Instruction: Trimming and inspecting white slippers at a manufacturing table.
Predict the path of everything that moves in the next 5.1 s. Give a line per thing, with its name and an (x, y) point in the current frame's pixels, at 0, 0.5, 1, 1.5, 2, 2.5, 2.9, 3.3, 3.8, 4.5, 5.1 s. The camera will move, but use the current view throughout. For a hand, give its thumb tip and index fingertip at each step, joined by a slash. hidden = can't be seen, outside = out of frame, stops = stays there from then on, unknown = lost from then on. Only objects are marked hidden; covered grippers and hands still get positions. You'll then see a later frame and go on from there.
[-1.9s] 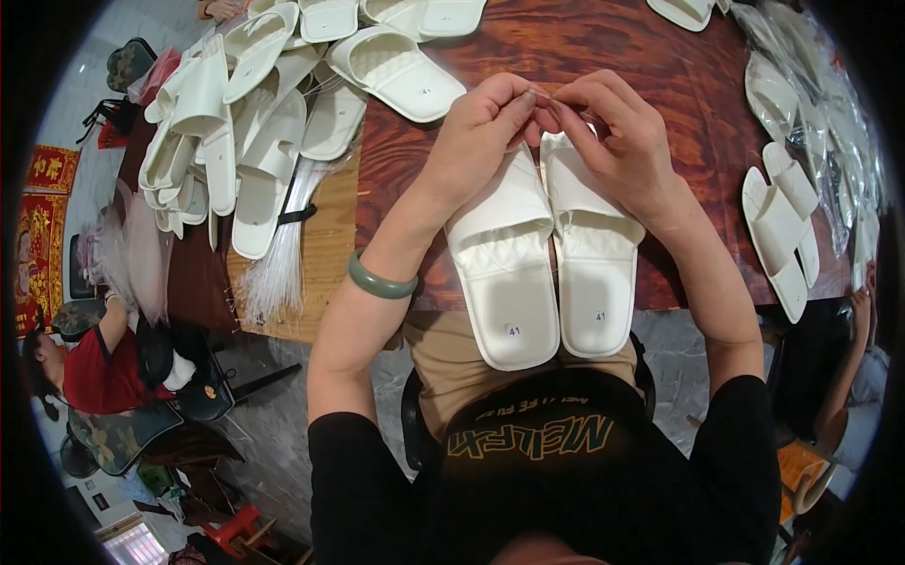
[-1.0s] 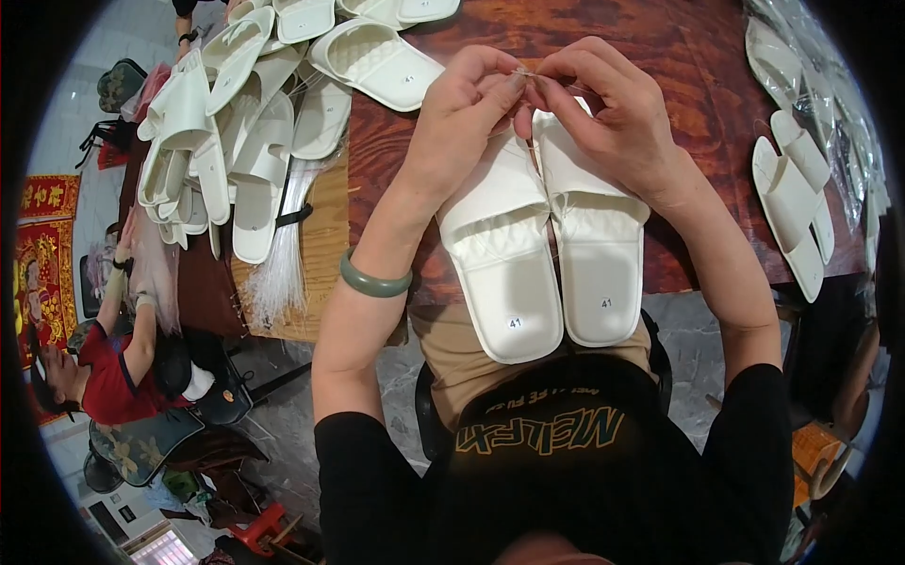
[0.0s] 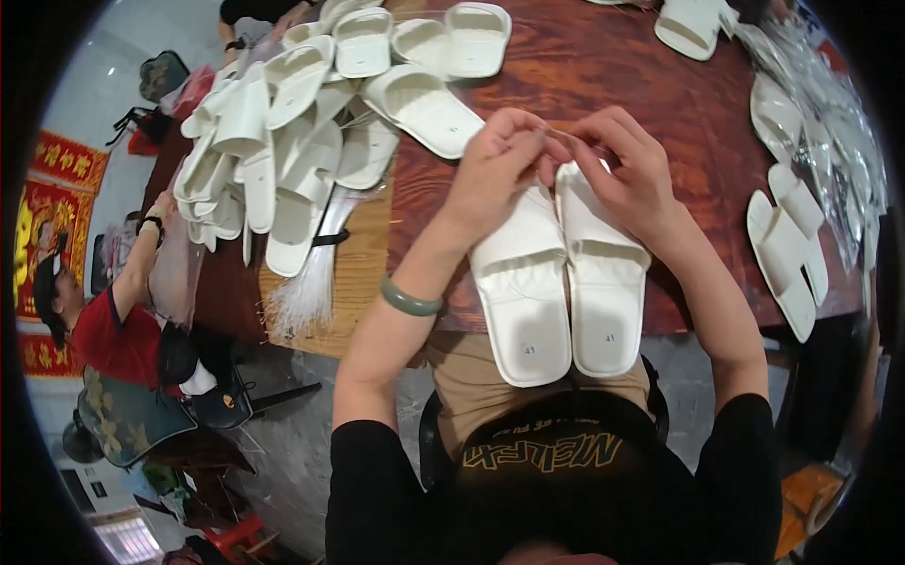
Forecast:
thin plastic loop tie: (557, 133) (565, 142) (565, 139) (563, 142) (562, 142) (568, 151) (567, 146) (565, 148) (570, 148) (551, 148) (573, 148)
left hand: (539, 132)/(546, 129) (552, 142)/(558, 140) (552, 143)/(555, 141) (551, 142)/(557, 139) (552, 146)/(558, 142) (560, 147)/(565, 149) (554, 141)/(560, 147) (554, 142)/(558, 150) (554, 143)/(560, 150) (539, 140)/(545, 151) (563, 142)/(566, 148)
right hand: (581, 143)/(581, 134) (583, 152)/(582, 144) (585, 150)/(582, 142) (581, 152)/(581, 143) (580, 152)/(580, 142) (584, 159)/(581, 150) (582, 157)/(580, 147) (579, 160)/(577, 152) (583, 159)/(582, 150) (571, 159)/(572, 152) (582, 157)/(582, 149)

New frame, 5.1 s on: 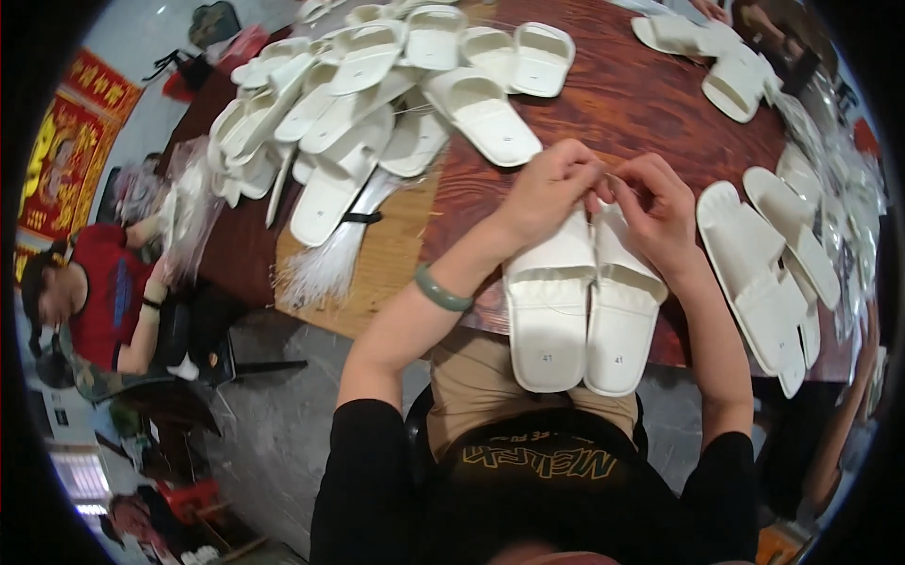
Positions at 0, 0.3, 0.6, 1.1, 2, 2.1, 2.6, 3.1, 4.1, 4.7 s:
white slipper: (549, 299) (549, 299) (549, 299) (549, 299) (549, 299) (549, 299) (549, 299) (549, 299) (549, 299) (519, 267)
thin plastic loop tie: (608, 174) (599, 173) (612, 172) (613, 168) (598, 168) (593, 169) (569, 166) (579, 167) hidden hidden
left hand: (600, 167)/(601, 173) (594, 163)/(595, 171) (601, 164)/(602, 171) (603, 164)/(599, 171) (591, 168)/(589, 175) (588, 168)/(587, 177) (556, 159)/(560, 165) (572, 164)/(577, 169) (530, 46)/(547, 65) (547, 297)/(510, 266)
right hand: (615, 183)/(618, 176) (608, 182)/(611, 177) (619, 178)/(620, 176) (624, 176)/(623, 177) (605, 172)/(606, 174) (601, 175)/(601, 174) (583, 175)/(586, 171) (590, 178)/(590, 171) (618, 162)/(611, 161) (585, 151)/(580, 150)

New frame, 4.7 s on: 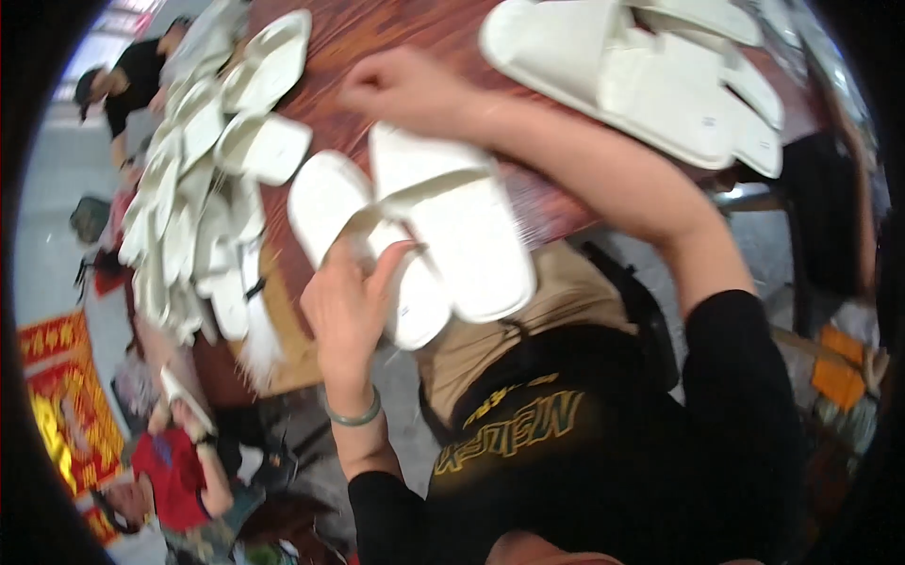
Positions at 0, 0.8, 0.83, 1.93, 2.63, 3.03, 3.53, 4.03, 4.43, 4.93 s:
white slipper: (361, 243) (222, 226) (188, 233) (146, 217) (188, 214) (207, 275) (211, 298) stops
white slipper: (452, 219) (315, 246) (279, 247) (193, 167) (186, 185) (231, 250) stops
white slipper: (615, 73) (615, 73) (615, 73) (615, 73) (615, 73) (614, 49) (393, 141) (330, 210) stops
white slipper: (696, 17) (696, 17) (696, 17) (696, 17) (661, 1) outside (528, 74) (474, 110) (503, 173) (502, 173)
left hand: (397, 253)/(357, 245) (263, 260)/(272, 255) (223, 274)/(227, 262) (165, 193)/(167, 185) (169, 212)/(180, 220) (163, 234)/(170, 228) (141, 276)/(147, 273) (378, 169)/(405, 163) (359, 172)/(385, 174) (372, 184)/(398, 192)
right hand: (347, 101)/(354, 98) (394, 71)/(395, 72) (389, 77)/(390, 78) (403, 106)/(405, 101) (691, 25)/outside outside (441, 52)/(439, 47) (406, 45)/(403, 22) (407, 95)/(403, 88) (390, 178)/(389, 169)

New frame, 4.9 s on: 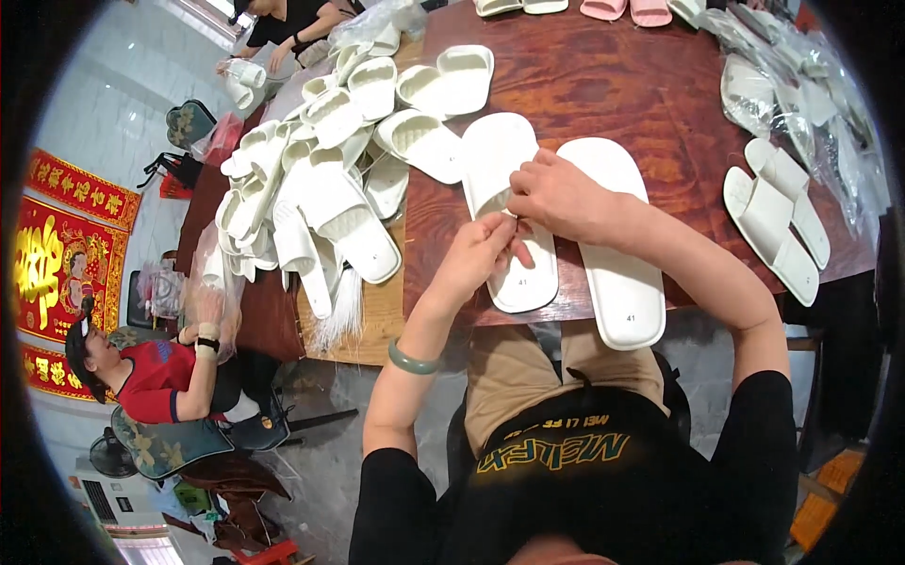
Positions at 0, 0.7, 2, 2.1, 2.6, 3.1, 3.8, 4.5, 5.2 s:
thin plastic loop tie: (509, 210) (502, 223) (532, 134) (537, 115) (549, 150) (496, 165) (540, 180) (606, 201) (593, 169)
left hand: (514, 218)/(529, 233) (510, 227)/(503, 238) (522, 237)/(520, 227) (524, 243)/(520, 216) (548, 160)/(558, 165) (514, 178)/(538, 159) (502, 153)/(509, 165) (574, 143)/(575, 149) (589, 173)/(594, 180)
right hand: (529, 218)/(531, 211) (510, 140)/(516, 147) (534, 111)/(531, 113) (540, 105)/(539, 112) (559, 159)/(552, 147) (510, 219)/(503, 211) (586, 199)/(575, 192) (646, 266)/(652, 266) (617, 236)/(627, 243)

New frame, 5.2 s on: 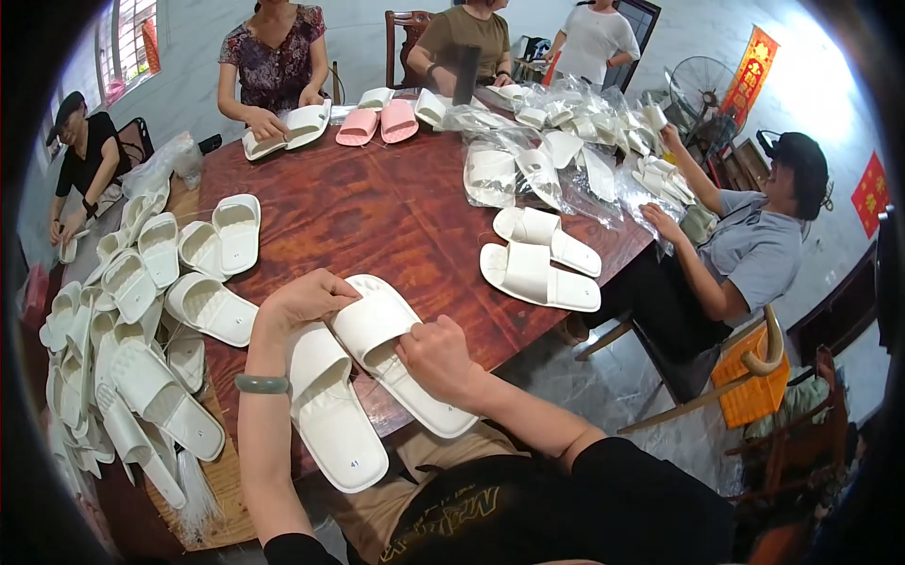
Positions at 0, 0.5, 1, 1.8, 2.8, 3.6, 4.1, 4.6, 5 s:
thin plastic loop tie: (362, 298) (367, 289) (326, 271) (316, 257) (315, 264) (319, 266) (316, 272) stops
left hand: (360, 303)/(366, 307) (365, 292)/(363, 296) (313, 262)/(320, 268) (289, 270)/(300, 272) (306, 267)/(316, 262) (313, 271)/(324, 269) (306, 270)/(316, 276) stops
right hand: (402, 348)/(412, 350) (399, 345)/(410, 349) (384, 300)/(386, 292) (324, 259)/(323, 266) (333, 268)/(328, 260) (332, 270)/(330, 262) (330, 274)/(326, 267) stops

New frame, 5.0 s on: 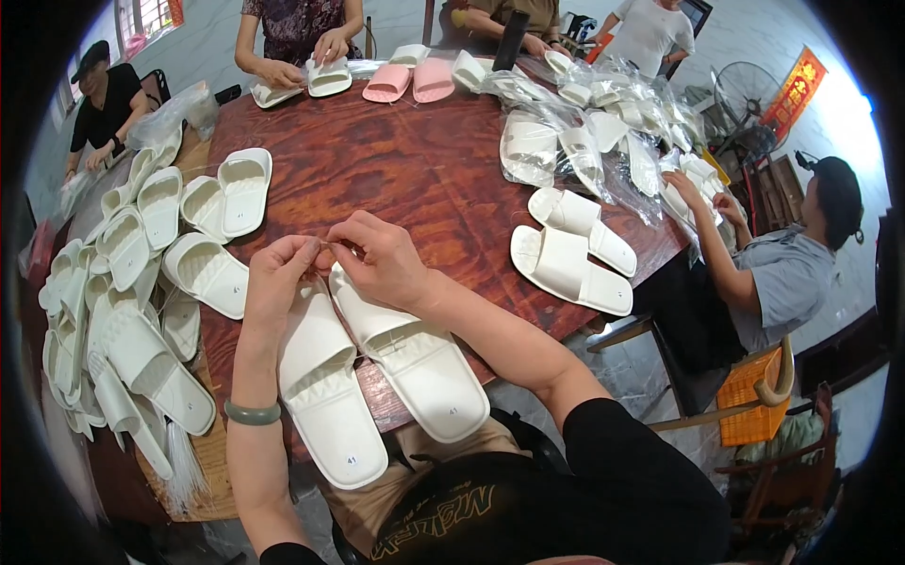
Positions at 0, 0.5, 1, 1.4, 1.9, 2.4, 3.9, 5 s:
thin plastic loop tie: (324, 243) (326, 246) (327, 244) (328, 244) (339, 232) (337, 237) (342, 232) (337, 240)
left hand: (312, 240)/(324, 248) (314, 242)/(325, 248) (316, 241)/(326, 250) (316, 243)/(326, 252) (332, 235)/(343, 243) (327, 239)/(337, 243) (333, 239)/(338, 243) (328, 244)/(338, 251)
right hand: (339, 249)/(337, 241) (339, 249)/(338, 243) (339, 248)/(339, 240) (339, 248)/(338, 242) (353, 237)/(351, 232) (348, 240)/(346, 233) (357, 227)/(354, 224) (345, 243)/(344, 237)

